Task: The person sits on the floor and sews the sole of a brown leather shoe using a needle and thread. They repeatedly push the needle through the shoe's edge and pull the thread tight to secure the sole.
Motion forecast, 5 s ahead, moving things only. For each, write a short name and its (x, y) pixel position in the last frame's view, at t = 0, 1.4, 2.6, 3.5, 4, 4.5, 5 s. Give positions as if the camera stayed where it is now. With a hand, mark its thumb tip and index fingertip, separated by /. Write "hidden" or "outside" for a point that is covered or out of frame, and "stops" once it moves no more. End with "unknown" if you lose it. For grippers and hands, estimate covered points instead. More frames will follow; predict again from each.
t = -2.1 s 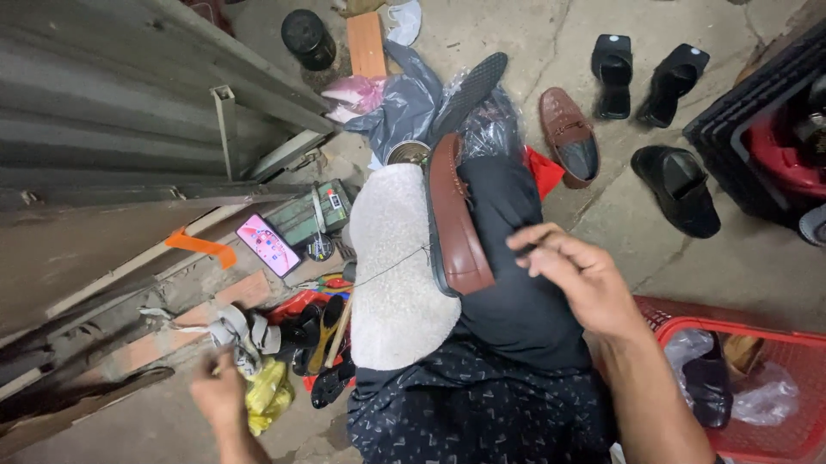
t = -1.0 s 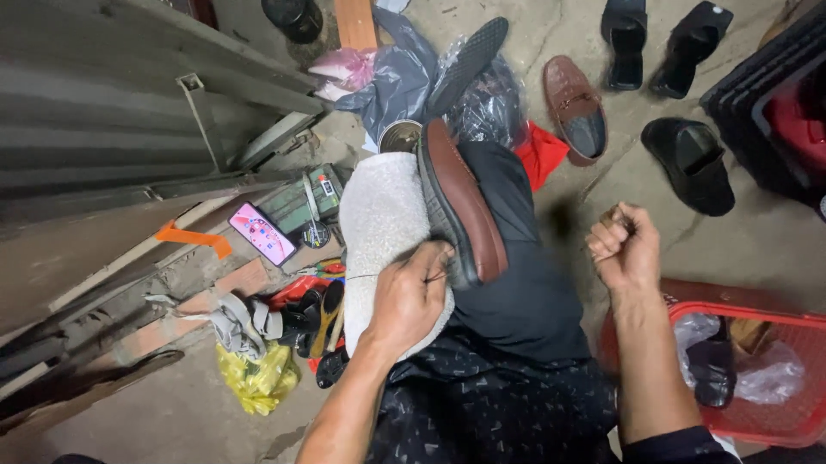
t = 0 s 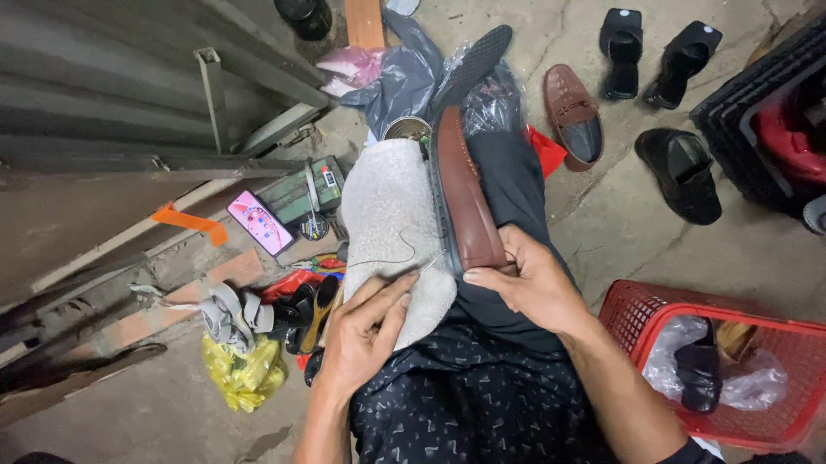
brown leather loafer: (466, 196) (454, 188) (423, 188) (445, 188) (439, 194) stops
wooden-handled sewing awl: (394, 286) (413, 263) (345, 244) (394, 241) (395, 242) (395, 242) (382, 249)
black thread: (398, 251) (398, 251) (380, 227) (417, 209) (408, 219) (407, 220) (406, 226)
left hand: (404, 300)/(414, 276) (422, 270)/(454, 254) (368, 238)/(379, 233) (393, 249)/(407, 234) (407, 240)/(413, 239) (406, 237)/(404, 244) (408, 248)/(375, 273)
right hand: (468, 274)/(476, 255) (470, 269)/(477, 264) (548, 206)/(551, 213) (502, 241)/(492, 230) (439, 232)/(424, 219) (461, 244)/(435, 222) (459, 238)/(432, 225)

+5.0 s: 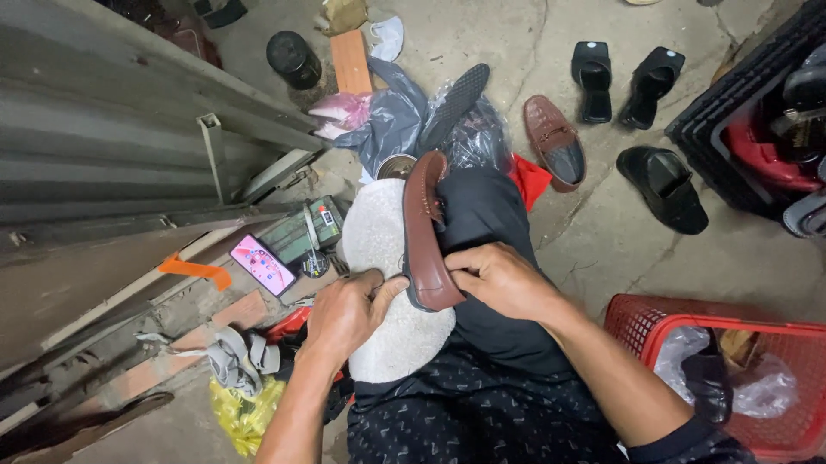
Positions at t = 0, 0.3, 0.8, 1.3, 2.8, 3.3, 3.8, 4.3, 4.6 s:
brown leather loafer: (427, 233) (430, 232) (449, 229) (434, 226) (451, 231) stops
wooden-handled sewing awl: (381, 286) (338, 314) (378, 291) (380, 293) (423, 299) (399, 296) (207, 417) (385, 318) (406, 313)
black thread: (401, 264) (385, 286) (404, 280) (408, 269) (421, 277) (418, 273) (386, 287) (384, 298) (356, 306)
left hand: (405, 284)/(376, 310) (371, 315)/(346, 336) (371, 273)/(393, 300) (404, 287)/(389, 257) (426, 282)/(422, 304) (416, 285)/(418, 278) (173, 386)/(191, 403) (410, 299)/(398, 264) (426, 302)/(437, 287)
right hand: (453, 271)/(427, 260) (447, 262)/(427, 250) (529, 230)/(531, 203) (418, 311)/(420, 253) (619, 205)/(608, 218) (557, 228)/(557, 214) (509, 271)/(509, 278) (565, 204)/(561, 233) (618, 208)/(610, 229)

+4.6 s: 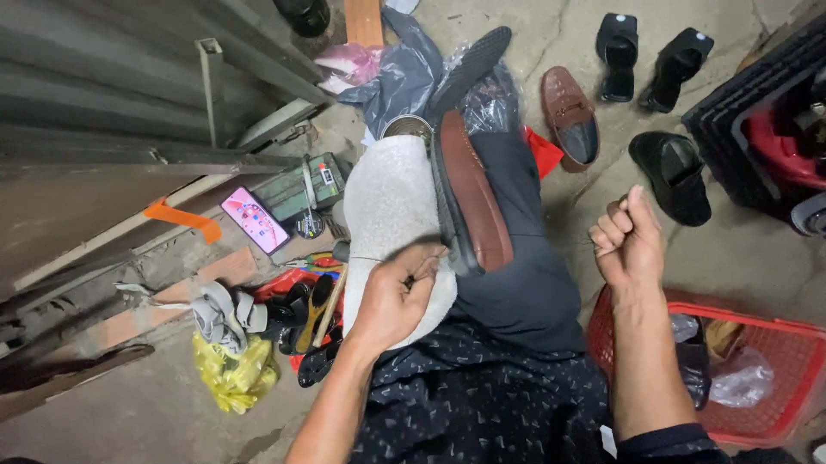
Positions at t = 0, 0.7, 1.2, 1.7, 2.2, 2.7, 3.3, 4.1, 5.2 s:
brown leather loafer: (470, 193) (470, 193) (466, 198) (467, 194) (461, 192) (461, 191) (459, 187) (419, 190) (442, 196)
wooden-handled sewing awl: (413, 277) (411, 276) (410, 282) (414, 277) (417, 270) (426, 268) (430, 261) (335, 256) (391, 254)
black thread: (372, 259) (410, 241) (410, 241) (410, 241) (410, 241) (410, 241) (410, 241) hidden (402, 261)
left hand: (435, 267)/(447, 252) (429, 277)/(430, 240) (402, 309)/(414, 280) (402, 300)/(422, 272) (410, 295)/(442, 269) (428, 286)/(463, 262) (444, 273)/(469, 254) (356, 249)/(370, 240) (392, 259)/(406, 252)
right hand: (637, 188)/(627, 210) (602, 216)/(600, 230) (457, 278)/(472, 249) (464, 280)/(484, 265) (461, 282)/(456, 265) (480, 278)/(477, 259) (472, 277)/(477, 272) (468, 248)/(451, 233) (445, 240)/(432, 232)

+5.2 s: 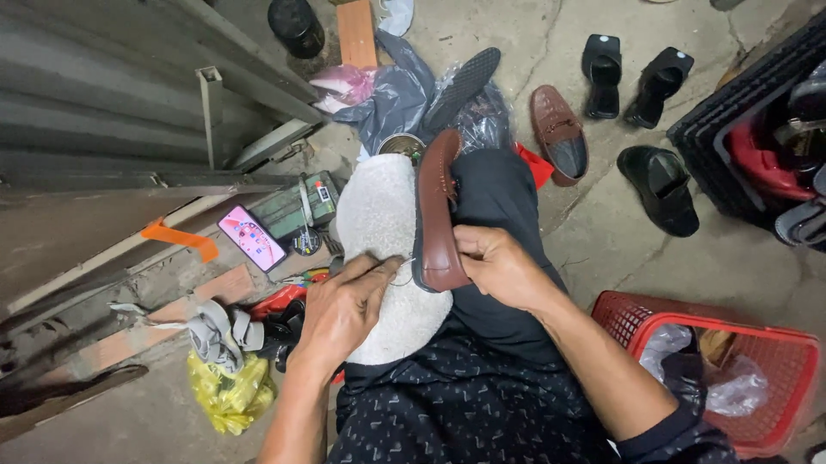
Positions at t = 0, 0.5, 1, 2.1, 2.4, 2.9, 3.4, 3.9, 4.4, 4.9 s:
brown leather loafer: (438, 213) (437, 213) (436, 217) (454, 215) (448, 214) (440, 212) (459, 215) stops
wooden-handled sewing awl: (388, 271) (392, 269) (397, 272) (368, 276) (401, 264) (389, 314) (342, 354) (373, 316) (410, 285) (357, 354)
black thread: (400, 278) (398, 280) (407, 268) (411, 263) (417, 262) (410, 285) (388, 289) (411, 288) (432, 267) (410, 301)
left hand: (390, 276)/(403, 268) (391, 273)/(405, 271) (414, 280)/(396, 284) (373, 272)/(386, 297) (403, 264)/(417, 238) (416, 299)/(402, 326) (362, 335)/(350, 367) (383, 309)/(373, 331) (426, 275)/(424, 262) (385, 362)/(372, 372)
right hand: (442, 256)/(428, 248) (451, 265)/(430, 241) (465, 268)/(436, 257) (522, 225)/(518, 222) (448, 288)/(462, 233) (423, 292)/(421, 251) (463, 301)/(480, 232) (555, 221)/(568, 245) (582, 234)/(593, 230) (503, 272)/(496, 264)

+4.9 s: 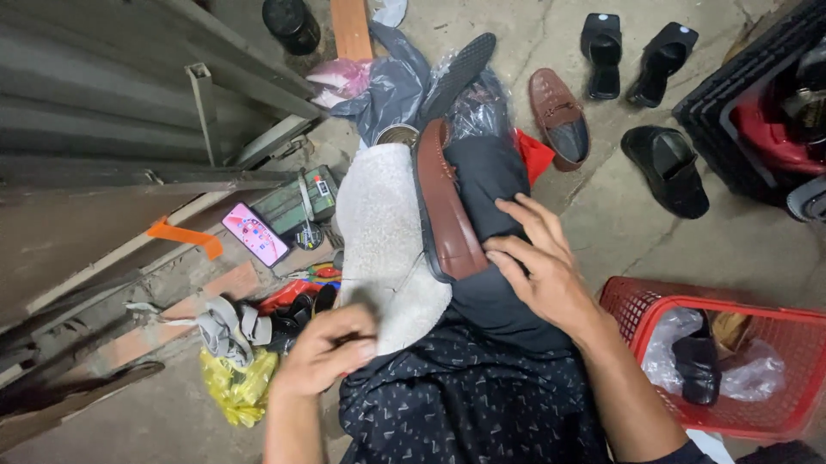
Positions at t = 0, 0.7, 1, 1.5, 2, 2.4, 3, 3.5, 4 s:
wooden-handled sewing awl: (348, 340) (291, 316) (410, 281) (420, 281) (397, 283) (370, 309) (397, 292) (381, 288) (309, 288)
black thread: (400, 286) (395, 252) (421, 257) (363, 279) (377, 272) stops
left hand: (376, 347)/(364, 358) (311, 299)/(306, 284) (434, 270)/(437, 256) (432, 276)/(447, 260) (419, 271)/(424, 249) (388, 307)/(372, 268) (396, 316)/(409, 287) (384, 305)/(409, 283) (314, 293)/(317, 285)
right hand: (495, 255)/(488, 248) (543, 207)/(532, 217) (564, 182)/(557, 192) (605, 197)/(604, 204) (580, 218)/(568, 218) (448, 284)/(459, 255) (447, 283)/(455, 270) (447, 289)/(447, 271) (457, 284)/(458, 265)

